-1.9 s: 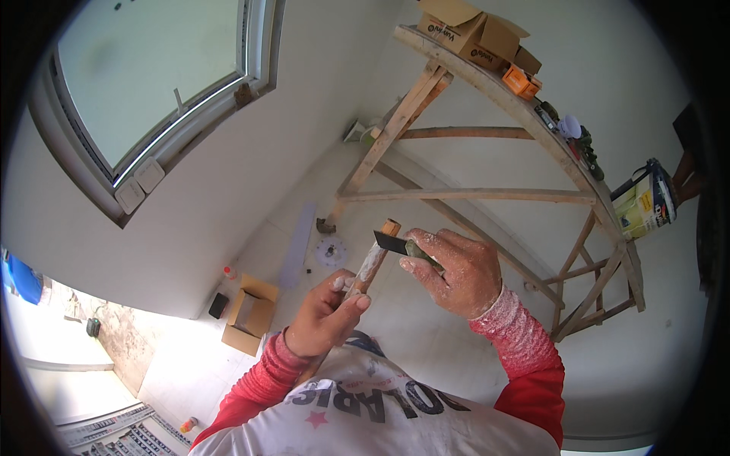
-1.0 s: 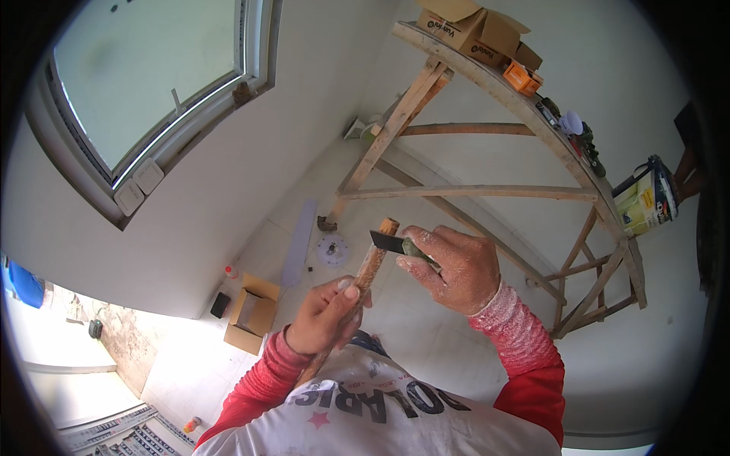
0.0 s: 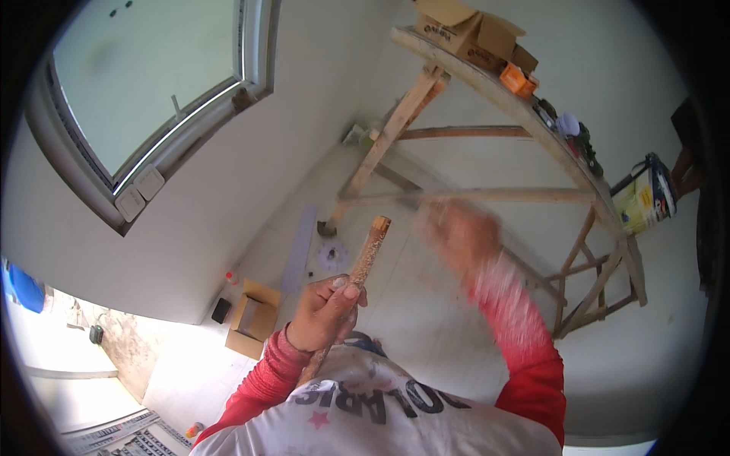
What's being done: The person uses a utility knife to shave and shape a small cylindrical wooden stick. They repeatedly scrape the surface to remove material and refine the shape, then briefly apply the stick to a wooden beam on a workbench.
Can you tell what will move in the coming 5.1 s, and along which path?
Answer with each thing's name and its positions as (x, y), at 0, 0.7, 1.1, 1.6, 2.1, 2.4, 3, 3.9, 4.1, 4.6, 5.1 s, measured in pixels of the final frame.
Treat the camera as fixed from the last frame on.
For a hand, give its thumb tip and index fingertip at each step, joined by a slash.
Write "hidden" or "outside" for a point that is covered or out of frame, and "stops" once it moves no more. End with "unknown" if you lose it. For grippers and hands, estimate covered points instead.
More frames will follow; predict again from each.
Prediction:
wooden stick: (359, 274) (368, 275) (384, 278) (402, 285) (412, 292) (379, 260) (423, 278) (263, 233) (272, 240) (387, 195) (508, 204)
green utility knife: (436, 217) (419, 245) (461, 245) (448, 306) (438, 340) hidden hidden (188, 160) (206, 158) (541, 105) hidden
left hand: (353, 289)/(361, 310) (363, 287)/(364, 291) (375, 291)/(381, 301) (396, 295)/(404, 307) (404, 300)/(409, 309) (367, 275)/(375, 288) (417, 288)/(421, 306) (251, 251)/(268, 257) (268, 256)/(279, 267) (366, 224)/(375, 235) (497, 219)/(496, 231)
right hand: (424, 229)/(435, 211) (419, 250)/(426, 224) (451, 244)/(449, 240) (424, 324)/(428, 325) (426, 338)/(431, 341) (411, 333)/(417, 338) (400, 310)/(405, 311) (182, 165)/(179, 166) (197, 165)/(195, 162) (529, 94)/(524, 98) unknown

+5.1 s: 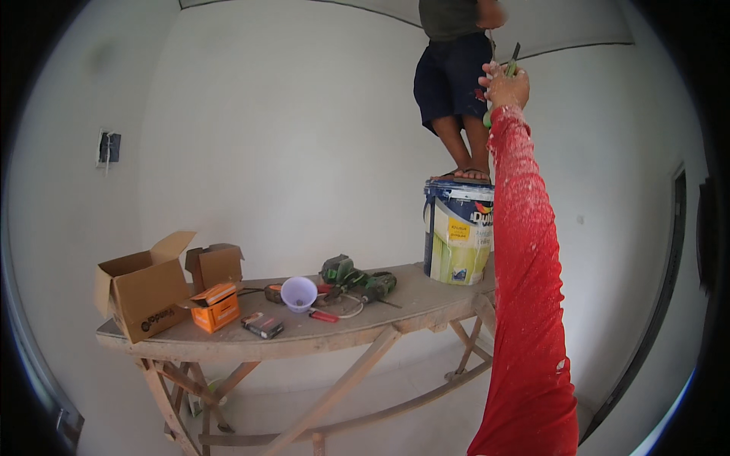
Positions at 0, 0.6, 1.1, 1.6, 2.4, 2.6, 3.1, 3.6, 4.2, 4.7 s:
wooden stick: (318, 445) (326, 406) (296, 445) outside outside hidden hidden hidden hidden hidden
green utility knife: (510, 72) (514, 57) (445, 223) outside outside outside outside (209, 455) outside outside
left hand: outside (329, 440)/(343, 447) (292, 451)/outside outside unknown
right hand: (492, 62)/(499, 65) (496, 49)/(504, 54) (449, 239)/(436, 236) outside outside outside outside outside outside outside

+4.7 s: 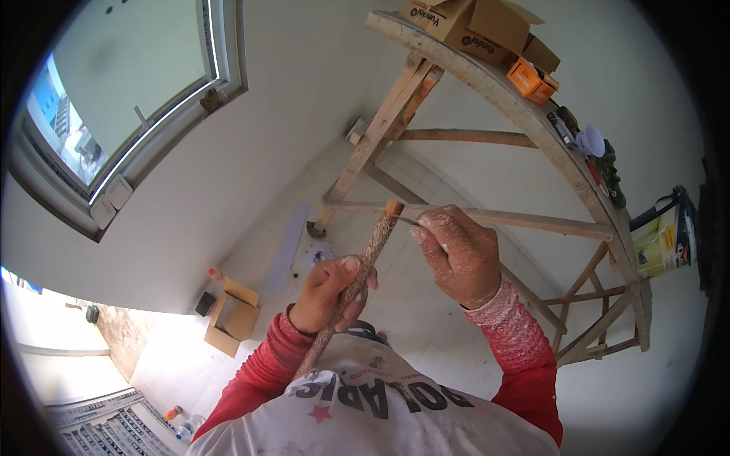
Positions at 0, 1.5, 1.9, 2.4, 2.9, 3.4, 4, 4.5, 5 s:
wooden stick: (365, 264) (371, 251) (364, 248) (365, 250) (375, 265) (377, 255) (381, 256) (379, 258) (375, 252)
green utility knife: (422, 226) (407, 227) (418, 216) (466, 195) (479, 188) (451, 208) (414, 240) (414, 239) (425, 226)
left hand: (348, 255)/(370, 286) (360, 256)/(368, 275) (353, 247)/(366, 272) (358, 264)/(358, 276) (366, 267)/(366, 282) (368, 264)/(375, 290) (370, 257)/(374, 278) (374, 263)/(375, 278) (364, 256)/(372, 280)
right hand: (417, 231)/(422, 222) (408, 229)/(411, 223) (416, 223)/(422, 210) (462, 202)/(466, 195) (467, 188)/(473, 186) (446, 213)/(452, 209) (417, 237)/(423, 230) (413, 245)/(417, 238) (423, 231)/(431, 226)

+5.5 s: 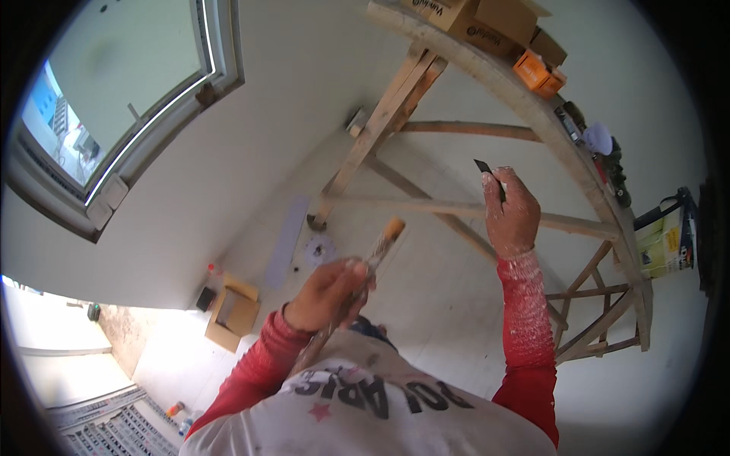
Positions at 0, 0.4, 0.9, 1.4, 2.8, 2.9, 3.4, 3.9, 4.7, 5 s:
wooden stick: (373, 261) (372, 252) (373, 252) (376, 250) (373, 247) (361, 233) (364, 232) (369, 231) (364, 233) (356, 235)
green utility knife: (493, 178) (406, 236) (412, 234) (471, 189) (491, 164) (465, 184) (437, 198) (405, 213) (395, 216) (469, 174)
left hand: (359, 263)/(367, 292) (361, 253)/(370, 282) (361, 255)/(368, 279) (364, 251)/(370, 279) (361, 245)/(365, 272) (359, 238)/(360, 261) (359, 238)/(362, 264) (358, 231)/(366, 256) (350, 232)/(361, 260) (342, 235)/(358, 266)
right hand: (482, 174)/(487, 172) (405, 245)/(412, 236) (414, 245)/(419, 232) (460, 201)/(470, 198) (479, 159)/(481, 158) (456, 190)/(461, 178) (429, 183)/(432, 178) (406, 218)/(409, 206) (397, 221)/(401, 209) (461, 174)/(465, 167)

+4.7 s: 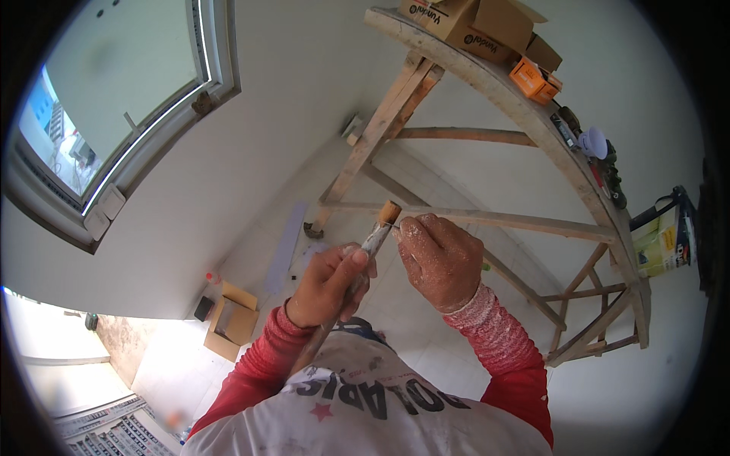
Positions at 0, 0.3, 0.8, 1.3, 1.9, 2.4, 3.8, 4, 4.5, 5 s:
wooden stick: (371, 245) (363, 248) (368, 247) (373, 249) (364, 247) (374, 268) (373, 267) (366, 268) (368, 280) (365, 273)
green utility knife: (401, 229) (473, 187) (444, 208) (409, 233) (414, 231) (479, 174) (479, 186) (421, 239) (470, 194) (448, 180)
left hand: (357, 245)/(368, 271) (350, 248)/(364, 278) (356, 246)/(370, 277) (364, 252)/(375, 278) (354, 248)/(368, 269) (360, 256)/(373, 284) (366, 275)/(373, 300) (359, 266)/(370, 288) (360, 276)/(375, 302) (358, 267)/(371, 295)
right hand: (403, 234)/(407, 222) (465, 187)/(469, 181) (402, 227)/(409, 220) (407, 239)/(414, 231) (412, 241)/(419, 231) (472, 174)/(476, 174) (464, 192)/(470, 188) (417, 245)/(425, 238) (462, 197)/(466, 189) (446, 195)/(450, 194)

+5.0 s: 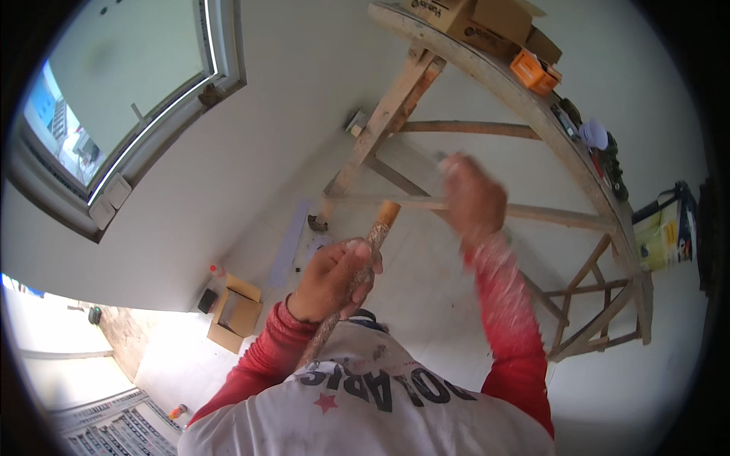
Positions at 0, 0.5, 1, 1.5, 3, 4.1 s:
wooden stick: (368, 253) (381, 265) (382, 260) stops
green utility knife: (449, 166) (448, 170) (471, 175) (444, 239) (429, 242) (435, 240)
left hand: (362, 246)/(375, 276) (371, 256)/(382, 292) (371, 253)/(386, 285) (375, 248)/(392, 277) (371, 258)/(381, 286) (375, 254)/(386, 282)
right hand: (447, 181)/(451, 180) (446, 181)/(448, 176) (464, 172)/(465, 166) (430, 246)/(433, 212) (420, 250)/(432, 228) (430, 246)/(439, 230)

